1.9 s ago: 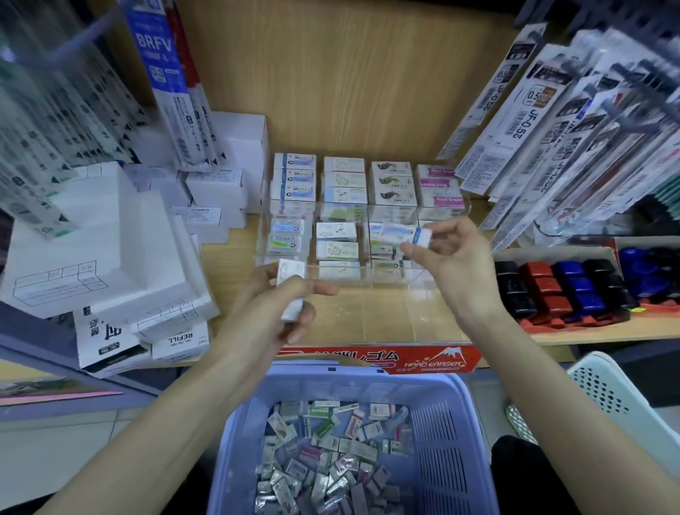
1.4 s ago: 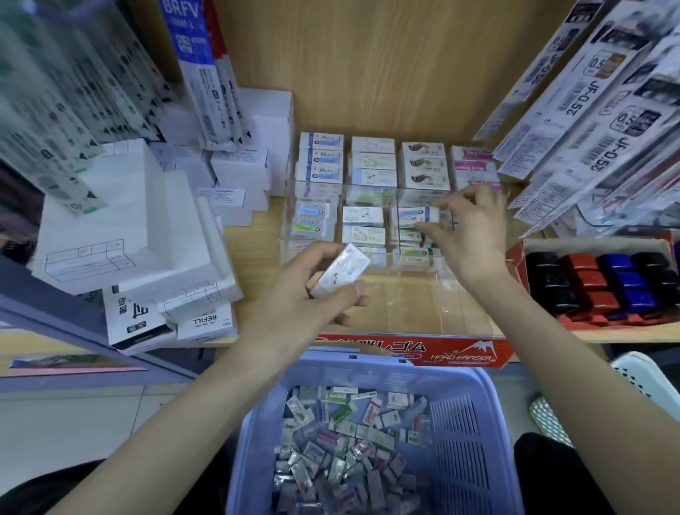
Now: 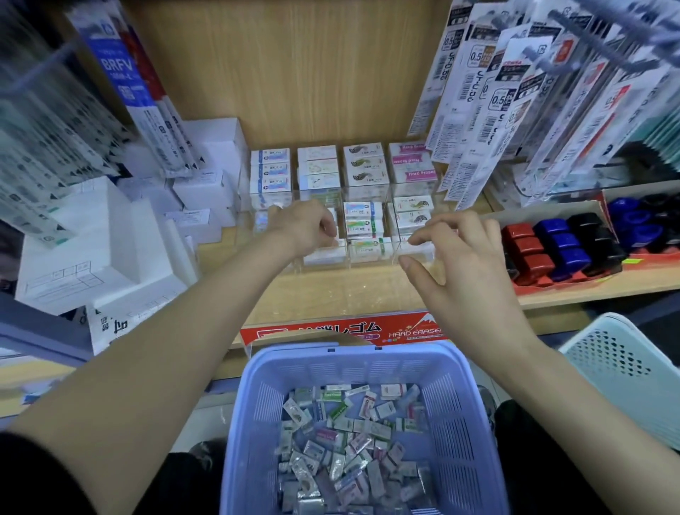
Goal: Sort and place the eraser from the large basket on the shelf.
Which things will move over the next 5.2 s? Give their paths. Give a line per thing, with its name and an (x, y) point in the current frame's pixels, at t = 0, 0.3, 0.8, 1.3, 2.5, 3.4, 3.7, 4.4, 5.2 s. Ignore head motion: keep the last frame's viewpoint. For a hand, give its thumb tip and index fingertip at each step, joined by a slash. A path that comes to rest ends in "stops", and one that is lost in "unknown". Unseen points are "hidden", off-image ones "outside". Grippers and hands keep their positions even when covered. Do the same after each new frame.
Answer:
white eraser with small print: (331, 221) (317, 215) stops
white wrapped eraser: hidden hidden hidden hidden (361, 442) (305, 324) (308, 289) (306, 280) hidden
white eraser with green band: hidden hidden hidden hidden hidden (348, 370) (352, 347) (356, 307) (329, 284)
translucent eraser with green label: hidden hidden hidden hidden hidden (310, 364) (313, 320) (306, 320) (254, 282)
white eraser with orange picture: hidden hidden hidden hidden (327, 442) (255, 326) (254, 294) (256, 294) (202, 268)
white eraser with dark picture: hidden hidden hidden hidden hidden hidden (277, 278) (279, 279) (229, 249)
left hand: (336, 239)/(333, 235) (307, 239)/(316, 231) (317, 430)/(316, 409) (322, 473)/(316, 447) (326, 444)/(326, 427) (284, 322)/(287, 301) (290, 307)/(285, 264) (296, 294)/(292, 265) (241, 255)/(227, 242)
right hand: (404, 253)/(413, 241) (409, 261)/(414, 251) (373, 432)/(367, 414) (356, 472)/(386, 455) (359, 457)/(359, 437) (298, 347)/(311, 337) (312, 300)/(306, 292) (310, 302)/(306, 269) (326, 210)/(329, 193)

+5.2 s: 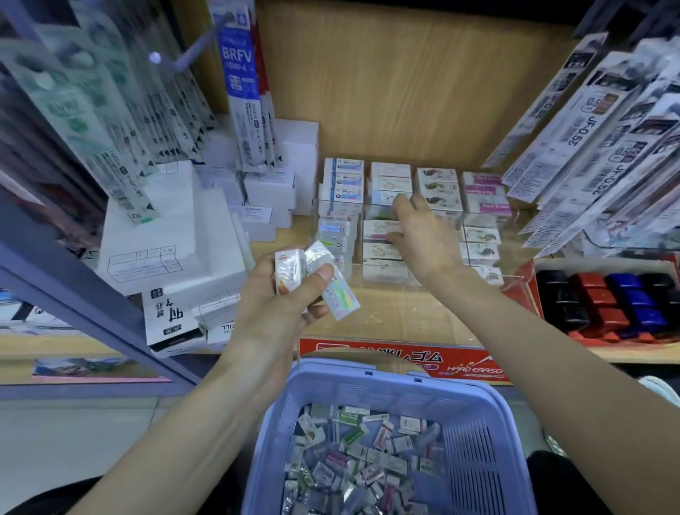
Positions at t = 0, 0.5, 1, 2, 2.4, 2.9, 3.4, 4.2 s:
white eraser with green band: (426, 309) (412, 291) (425, 306) (465, 263) (455, 260) (442, 239) (438, 243) (432, 249)
translucent eraser with green label: (338, 294) (355, 294) (358, 295) (383, 292) (383, 290) (380, 286) (387, 286) (413, 294)
white eraser with orange picture: (288, 271) (304, 271) (308, 272) (338, 266) (337, 266) (335, 261) (336, 262) (334, 286)
white eraser with dark picture: (318, 256) (335, 258) (341, 261) (372, 254) (371, 252) (366, 248) (365, 250) (363, 267)
left hand: (329, 264)/(316, 248) (345, 261)/(331, 249) (347, 264)/(334, 251) (376, 261)/(362, 245) (375, 263)/(360, 244) (372, 258)/(358, 237) (378, 260)/(363, 241) (359, 266)/(352, 255)
right hand: (394, 227)/(400, 211) (386, 311)/(404, 249) (415, 311)/(416, 290) (459, 276)/(462, 237) (458, 255)/(487, 251) (443, 239)/(451, 236) (409, 254)/(404, 253) (410, 306)/(413, 265)

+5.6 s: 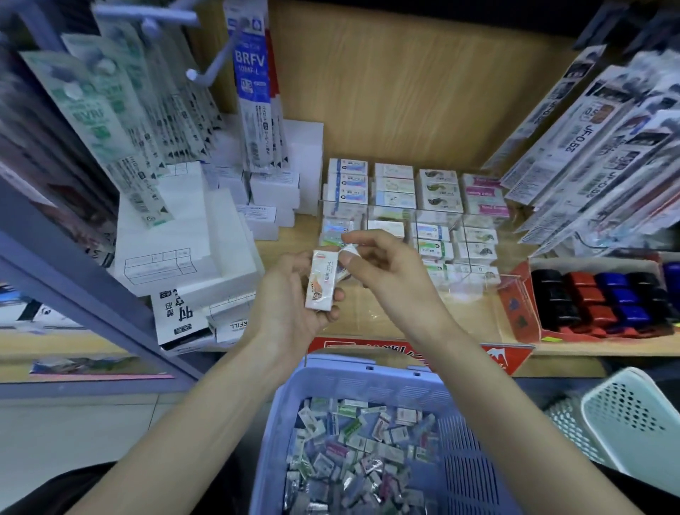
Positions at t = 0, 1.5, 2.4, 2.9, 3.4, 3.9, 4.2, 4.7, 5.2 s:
white eraser with dark picture: (347, 258) (486, 250) stops
glossy white eraser: hidden hidden hidden hidden hidden hidden hidden (342, 501) (375, 424)
translucent eraser with blue label: hidden hidden hidden hidden hidden hidden (369, 467) (406, 432) (420, 390)
translucent eraser with pink label: hidden hidden hidden hidden hidden (326, 485) (330, 459) (361, 423) (392, 358)
left hand: (316, 260)/(345, 249) (433, 273)/(445, 275) (417, 365)/(420, 365) (341, 494)/(338, 460) outside/(327, 494) (337, 495)/(326, 478) (345, 466)/(333, 455) (392, 434)/(376, 427) (423, 360)/(403, 363)
right hand: (340, 256)/(339, 240) (490, 261)/(484, 237) (494, 331)/(462, 303) (388, 484)/(387, 451) outside/(362, 465) outside/(355, 483) (384, 506)/(375, 483) (406, 450)/(398, 438) (400, 416)/(394, 392)

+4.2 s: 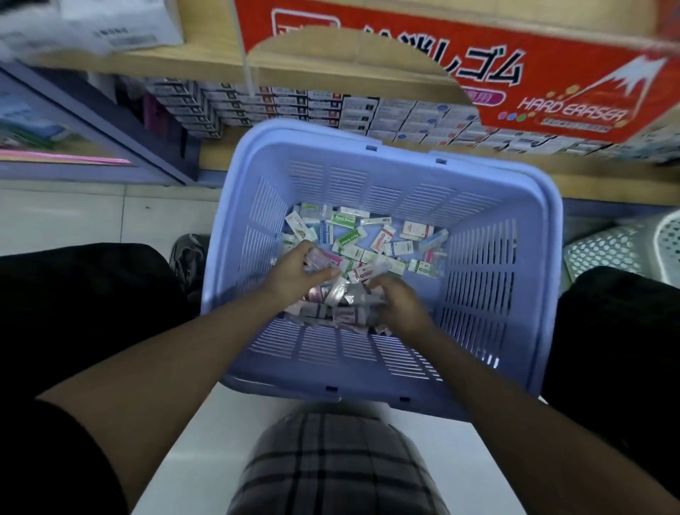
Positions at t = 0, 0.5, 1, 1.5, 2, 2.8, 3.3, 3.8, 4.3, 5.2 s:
glossy white eraser: hidden (307, 289) (358, 162) outside outside outside outside outside stops
translucent eraser with blue label: (364, 274) (420, 207) (483, 66) outside hidden outside outside hidden hidden hidden
translucent eraser with pink label: (320, 261) (344, 192) hidden outside outside outside outside hidden outside outside
left hand: (336, 268)/(324, 258) (394, 211)/(369, 202) unknown
right hand: (376, 308)/(369, 288) (413, 233)/(403, 214) (417, 120)/(410, 91) outside outside outside outside unknown

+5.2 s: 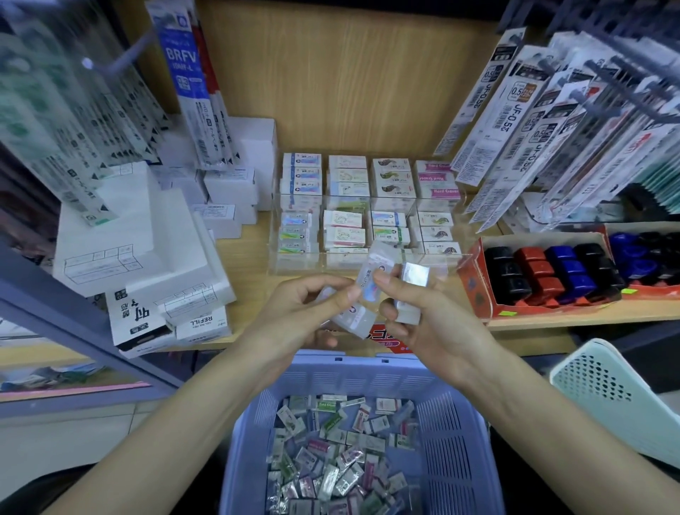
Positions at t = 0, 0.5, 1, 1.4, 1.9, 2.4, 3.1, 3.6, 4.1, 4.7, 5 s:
translucent eraser with blue label: (375, 271) (318, 246) (290, 217) (283, 206) hidden hidden hidden hidden hidden hidden hidden
white eraser with blue edge: (411, 292) (375, 234) (319, 218) (327, 226) (310, 221) (393, 236) (407, 265) (352, 285) (344, 238) (343, 223) (316, 236)
translucent eraser with pink label: (352, 316) (277, 279) (247, 242) (277, 226) (293, 216) hidden hidden hidden hidden hidden hidden
translucent eraser with blue label: (325, 298) (271, 279) (216, 260) (240, 248) (255, 254) (299, 213) (294, 212) stops
left hand: (363, 292)/(369, 291) (278, 255)/(292, 259) (262, 248)/(259, 231) (280, 249)/(263, 214) (274, 261)/(268, 234) (308, 217)/(302, 196) (306, 221)/(308, 195) (348, 287)/(346, 264) (320, 298)/(288, 241) (315, 263)/(299, 239) (304, 236)/(314, 242)
right hand: (371, 282)/(380, 274) (336, 252)/(342, 235) (295, 222)/(302, 211) (296, 237)/(287, 218) (323, 226)/(312, 218) (387, 248)/(383, 218) (401, 280)/(404, 259) (365, 297)/(359, 278) (355, 247)/(354, 242) (352, 225)/(354, 212) (321, 258)/(334, 255)

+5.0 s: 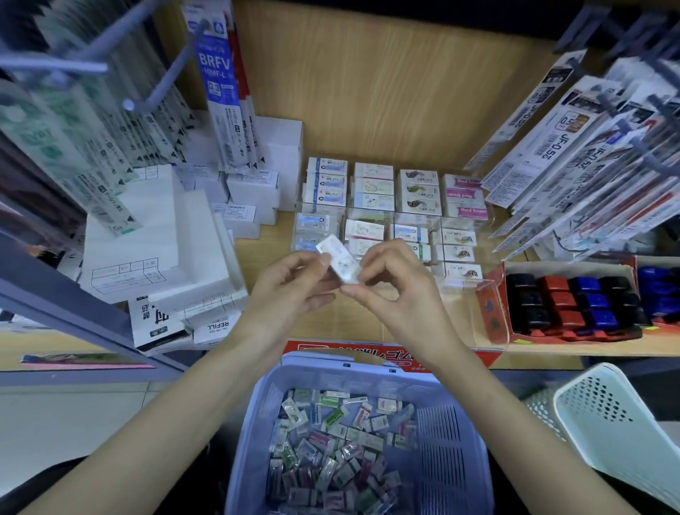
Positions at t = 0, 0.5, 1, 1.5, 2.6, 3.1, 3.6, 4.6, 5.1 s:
white eraser with blue edge: (339, 259) (372, 255) (362, 263) (363, 254) hidden hidden hidden (368, 273) (368, 273)
white eraser with pale label: hidden hidden hidden hidden hidden hidden hidden (336, 451) (331, 429)
left hand: (328, 258)/(336, 263) (346, 286)/(322, 241) (334, 302)/(306, 246) (331, 295)/(308, 248) (314, 466)/(312, 420) (308, 455)/(307, 406) (305, 460)/(307, 421) (348, 431)/(357, 431) (350, 452)/(346, 414)
right hand: (343, 284)/(357, 281) (377, 270)/(377, 248) (377, 259)/(370, 265) (379, 260)/(369, 257) (395, 503)/(393, 473) (384, 485)/(381, 465) (374, 487)/(372, 483) (356, 436)/(348, 432) (400, 429)/(400, 425)

